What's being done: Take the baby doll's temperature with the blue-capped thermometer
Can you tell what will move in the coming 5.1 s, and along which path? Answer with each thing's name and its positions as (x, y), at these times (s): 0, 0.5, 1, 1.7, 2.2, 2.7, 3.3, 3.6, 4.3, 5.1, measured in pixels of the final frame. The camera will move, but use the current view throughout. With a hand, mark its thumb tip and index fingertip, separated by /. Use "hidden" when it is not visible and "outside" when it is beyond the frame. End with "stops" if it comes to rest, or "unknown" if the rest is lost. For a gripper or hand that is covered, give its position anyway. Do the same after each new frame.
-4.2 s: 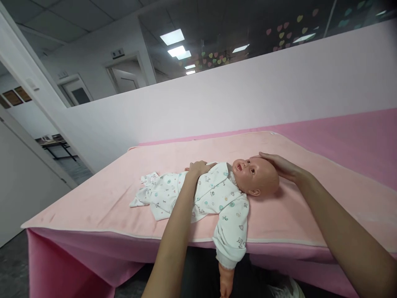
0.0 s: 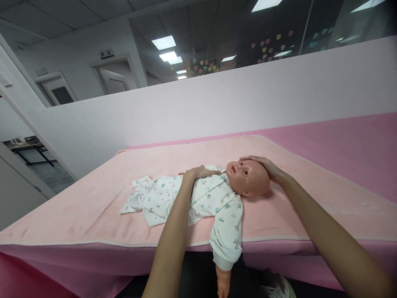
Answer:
blue-capped thermometer: hidden hidden hidden hidden hidden hidden hidden hidden (221, 142) (218, 159)
left hand: (216, 173)/(205, 169) (218, 172)/(205, 168) (216, 174)/(205, 168) (217, 174)/(204, 168) (216, 174)/(204, 168) (212, 160)/(214, 165) unknown
right hand: (249, 158)/(242, 160) (249, 157)/(242, 163) (252, 156)/(243, 157) (248, 157)/(241, 163) (264, 147)/(254, 147) (249, 158)/(243, 165) (249, 160)/(243, 167) (245, 152)/(241, 155) (234, 137)/(234, 150) (241, 154)/(245, 169)

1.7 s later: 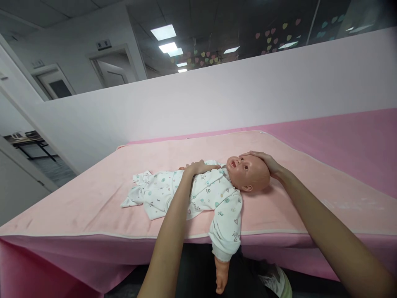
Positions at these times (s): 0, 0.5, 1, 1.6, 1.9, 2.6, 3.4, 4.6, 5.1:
blue-capped thermometer: hidden hidden hidden hidden hidden (221, 137) (218, 154) (266, 204) (269, 206)
left hand: (216, 169)/(204, 163) (216, 169)/(204, 163) (212, 155)/(214, 160) unknown
right hand: (249, 153)/(241, 158) (265, 142)/(255, 142) (250, 153)/(243, 160) (249, 155)/(243, 162) (246, 147)/(242, 150) (234, 131)/(234, 145) (242, 148)/(245, 164) (284, 211)/(285, 213) (282, 203)/(277, 203)

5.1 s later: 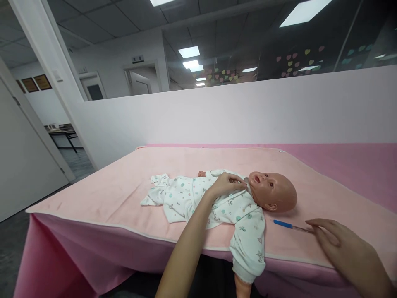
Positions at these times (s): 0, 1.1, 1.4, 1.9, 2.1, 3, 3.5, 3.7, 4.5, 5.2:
left hand: (249, 187)/(248, 187) (239, 178)/(241, 178) (242, 185)/(243, 184) (243, 185)/(244, 185) (244, 189)/(246, 186) (242, 186)/(241, 186) (237, 186)/(239, 187) (239, 188)/(239, 187) (238, 194)/(240, 186) (226, 194)/(226, 190)
right hand: (313, 227)/(306, 227) (241, 198)/(235, 194) (245, 191)/(238, 188) (244, 189)/(240, 184) (245, 190)/(240, 185) (246, 190)/(240, 185) (243, 191)/(241, 189) (241, 191)/(240, 187) (239, 184)/(232, 181) (230, 188)/(224, 182)

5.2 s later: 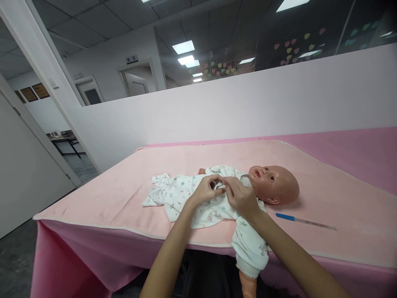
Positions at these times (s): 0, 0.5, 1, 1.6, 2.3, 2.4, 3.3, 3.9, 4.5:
left hand: (226, 190)/(225, 186) (226, 191)/(223, 186) (223, 184)/(223, 186) (225, 188)/(219, 193) (223, 188)/(223, 184) (223, 187)/(223, 186) (225, 191)/(223, 183) (222, 192)/(220, 186) (219, 188)/(222, 184)
right hand: (229, 184)/(223, 178) (226, 189)/(221, 186) stops

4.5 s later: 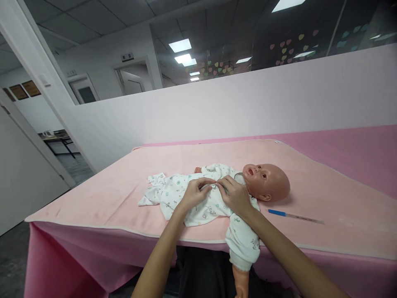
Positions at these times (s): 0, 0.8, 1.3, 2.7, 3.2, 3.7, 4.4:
white patterned baby onesie: (204, 204) (204, 204) (203, 200) (202, 198) stops
left hand: (214, 187)/(217, 183) (211, 189)/(210, 186) (190, 192)/(191, 192) (200, 199)/(202, 195) (202, 197)/(204, 194) (199, 196)/(201, 196) (189, 192)/(187, 191)
right hand: (219, 184)/(217, 185) (219, 184)/(217, 185) (222, 182)/(218, 181) (208, 194)/(202, 194) (206, 194)/(202, 195) (206, 195)/(199, 194) (209, 188)/(205, 188)

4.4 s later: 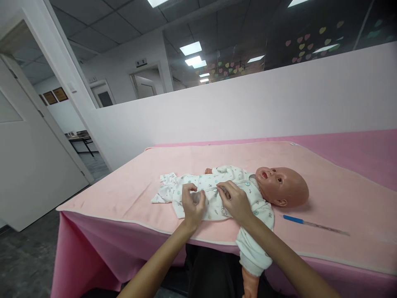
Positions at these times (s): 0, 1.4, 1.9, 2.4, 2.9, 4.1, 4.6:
blue-capped thermometer: (314, 224) (318, 226) (303, 209) (302, 203) (296, 211) (278, 196) (291, 208)
left hand: (201, 191)/(198, 191) (202, 187)/(202, 185) (212, 182)/(215, 180) (242, 179)/(245, 180) (240, 185)/(244, 183) (239, 190)/(243, 190) (239, 191)/(242, 191)
right hand: (221, 189)/(217, 189) (339, 228)/(330, 230) (306, 202)/(307, 211) (301, 195)/(302, 208) (295, 203)/(302, 218) (293, 178)/(300, 190) (280, 176)/(309, 192)

